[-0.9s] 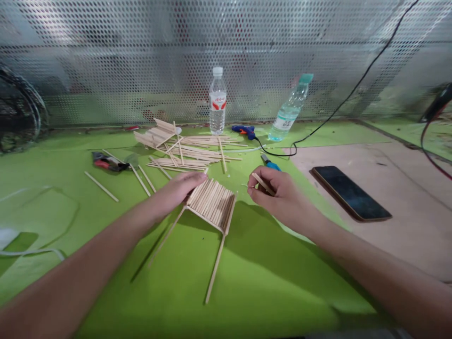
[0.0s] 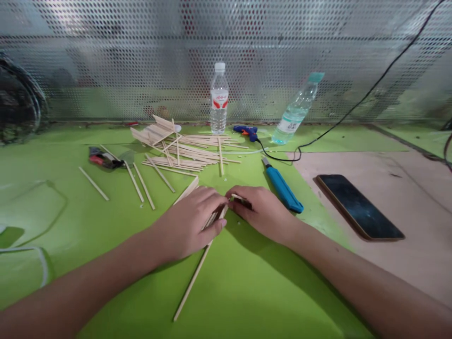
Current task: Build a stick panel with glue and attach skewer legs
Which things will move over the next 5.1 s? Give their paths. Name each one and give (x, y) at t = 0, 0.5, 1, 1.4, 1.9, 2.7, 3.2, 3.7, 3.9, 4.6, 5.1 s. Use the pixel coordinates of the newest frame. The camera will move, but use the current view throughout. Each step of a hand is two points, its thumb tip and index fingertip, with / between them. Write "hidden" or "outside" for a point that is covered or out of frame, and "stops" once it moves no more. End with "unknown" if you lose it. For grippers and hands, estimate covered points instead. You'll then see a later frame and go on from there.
stick panel with two long skewer legs: (200, 202) (195, 208) (193, 205) (190, 207) (194, 206) (198, 201) (199, 206) (200, 200) (197, 204) stops
short wooden stick pieces: (239, 198) (236, 206) (234, 209) (230, 212) (227, 214) (231, 211) (233, 208) (245, 201) (243, 215) hidden hidden
left hand: (224, 220)/(229, 210) (222, 219)/(220, 224) (220, 222)/(220, 224) (218, 217)/(216, 223) (215, 221)/(213, 228) (201, 219)/(195, 230) (166, 249)/(158, 261) (196, 212)/(200, 222) (203, 190)/(208, 192) outside outside
right hand: (233, 201)/(227, 203) (230, 212)/(231, 216) (230, 212)/(224, 216) (228, 213)/(225, 216) (232, 214)/(225, 217) (231, 210)/(222, 213) (229, 209)/(223, 212) (238, 209)/(235, 211) (244, 219)/(241, 227) (218, 330)/(212, 336) outside

